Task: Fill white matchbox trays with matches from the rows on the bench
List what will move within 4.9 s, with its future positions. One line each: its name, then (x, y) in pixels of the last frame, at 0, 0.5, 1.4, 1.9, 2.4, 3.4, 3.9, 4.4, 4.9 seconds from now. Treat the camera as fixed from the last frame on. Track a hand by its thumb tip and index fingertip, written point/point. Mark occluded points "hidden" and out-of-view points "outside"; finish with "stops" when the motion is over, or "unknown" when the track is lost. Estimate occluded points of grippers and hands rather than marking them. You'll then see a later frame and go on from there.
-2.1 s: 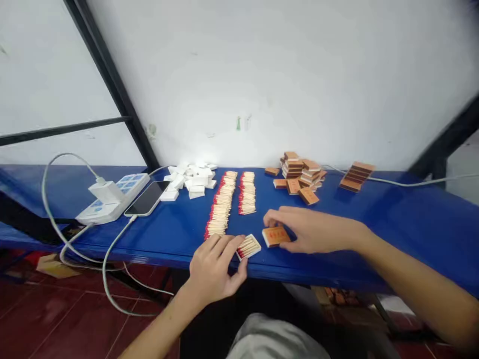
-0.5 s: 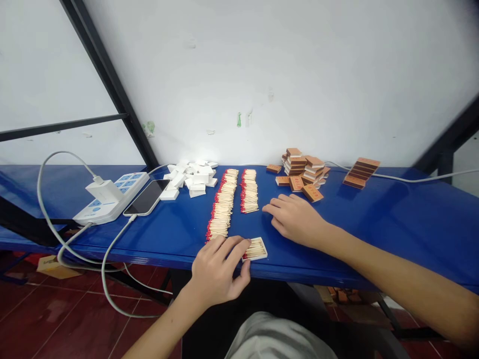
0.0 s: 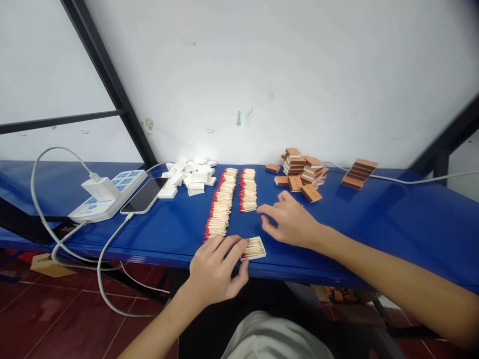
small bunch of red-tipped matches: hidden hidden (248, 212) (249, 214) (250, 215) (250, 218) (249, 218) (250, 222) (249, 222)
right hand: (264, 216)/(261, 215) (260, 214)/(256, 209) (257, 222)/(249, 213) (258, 222)/(253, 220) (257, 218)/(255, 218) (262, 218)/(261, 219) (256, 216)/(258, 221) (257, 221)/(259, 225) (257, 218)/(249, 212)

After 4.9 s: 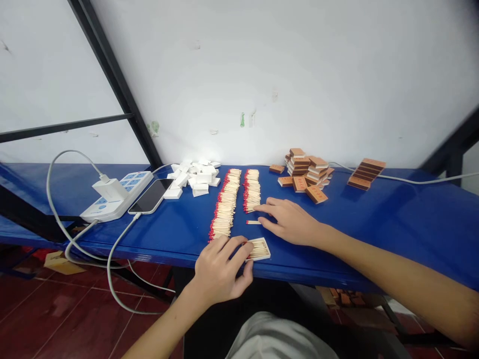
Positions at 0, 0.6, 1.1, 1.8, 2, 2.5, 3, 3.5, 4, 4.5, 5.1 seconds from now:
small bunch of red-tipped matches: (254, 222) (254, 222) (254, 222) (254, 220) (254, 219) (254, 221) (255, 220) (256, 224) (259, 225) (259, 228) (255, 247)
left hand: (247, 259)/(253, 248) (247, 259)/(253, 248) (247, 259)/(253, 248) (248, 259)/(253, 248) (248, 260)/(253, 248) (247, 260)/(253, 248) (247, 260)/(253, 249) (247, 259)/(253, 248) (247, 259)/(254, 244) (246, 257)/(251, 237) (247, 258)/(253, 240)
right hand: (261, 218)/(253, 212) (261, 217)/(255, 216) (261, 218)/(253, 212) (262, 217)/(255, 215) (261, 218)/(258, 221) (263, 217)/(262, 222) (260, 222)/(258, 223) (262, 222)/(261, 226) (267, 225)/(269, 227) (266, 230)/(269, 232) (260, 251)/(267, 254)

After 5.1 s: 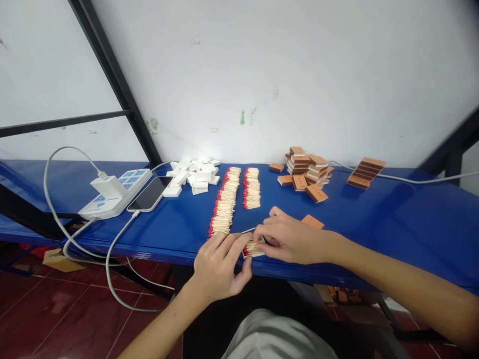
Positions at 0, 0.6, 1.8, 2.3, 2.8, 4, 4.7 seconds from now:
orange matchbox sleeve: (313, 222) (313, 222) (313, 222) (313, 222) (313, 222) (309, 228) (279, 242)
left hand: (246, 257)/(252, 238) (247, 257)/(250, 249) (249, 256)/(250, 247) (251, 256)/(253, 248) (251, 255)/(254, 245) (247, 257)/(252, 244) (251, 258)/(253, 249)
right hand: (259, 249)/(267, 252) (258, 228)/(252, 229) (259, 230)/(250, 231) (254, 243)/(254, 246) (260, 236)/(255, 240) (322, 238)/(298, 224) (278, 257)/(269, 240)

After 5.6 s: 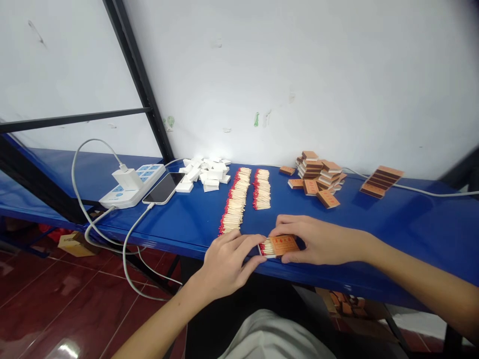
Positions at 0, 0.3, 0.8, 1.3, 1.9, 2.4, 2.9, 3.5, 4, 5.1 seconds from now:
orange matchbox sleeve: (284, 244) (278, 248) (280, 246) (276, 248) (271, 245) (313, 214) (371, 188) (371, 184) hidden (379, 188)
left hand: (264, 258)/(263, 242) (271, 271)/(263, 244) (264, 267)/(265, 256) (263, 267)/(263, 257) (256, 260)/(261, 248) (257, 260)/(261, 252) (253, 255)/(261, 254) (253, 255)/(261, 256) (224, 203)/(228, 198) (208, 173)/(208, 169)
right hand: (283, 262)/(272, 245) (280, 264)/(263, 249) (281, 264)/(264, 247) (275, 267)/(260, 249) (265, 260)/(254, 242) (309, 224)/(304, 207) (368, 194)/(371, 191) (371, 189)/(370, 188) (343, 194)/(339, 189) (306, 205)/(317, 207)

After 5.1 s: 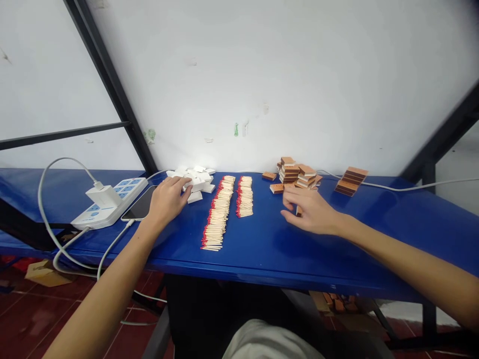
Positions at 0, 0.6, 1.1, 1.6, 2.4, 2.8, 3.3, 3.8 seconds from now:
left hand: (190, 185)/(190, 181) (246, 241)/(251, 236) (238, 280)/(220, 293) (243, 275)/(236, 295) (246, 276)/(249, 279) (247, 272)/(254, 268) (250, 271)/(259, 261) (250, 271)/(258, 263)
right hand: (284, 211)/(293, 211) (250, 217)/(250, 215) (248, 212)/(245, 204) (247, 215)/(240, 202) (247, 217)/(239, 213) (249, 216)/(243, 211) (250, 218)/(241, 217) (246, 220)/(241, 217)

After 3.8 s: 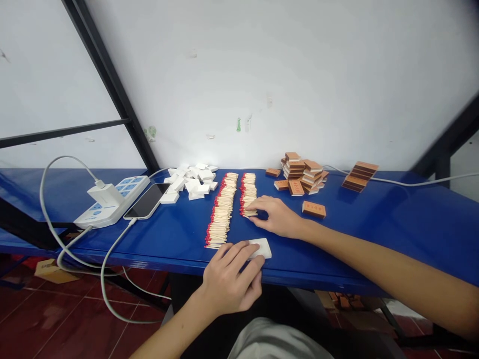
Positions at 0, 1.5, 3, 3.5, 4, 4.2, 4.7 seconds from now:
small bunch of red-tipped matches: (249, 213) (249, 228) stops
left hand: (255, 270)/(264, 262) (253, 267)/(261, 255) (251, 259)/(250, 244) stops
right hand: (250, 218)/(245, 214) (254, 224)/(248, 226) (256, 226)/(249, 226) (256, 226)/(251, 229) (257, 226)/(256, 231) stops

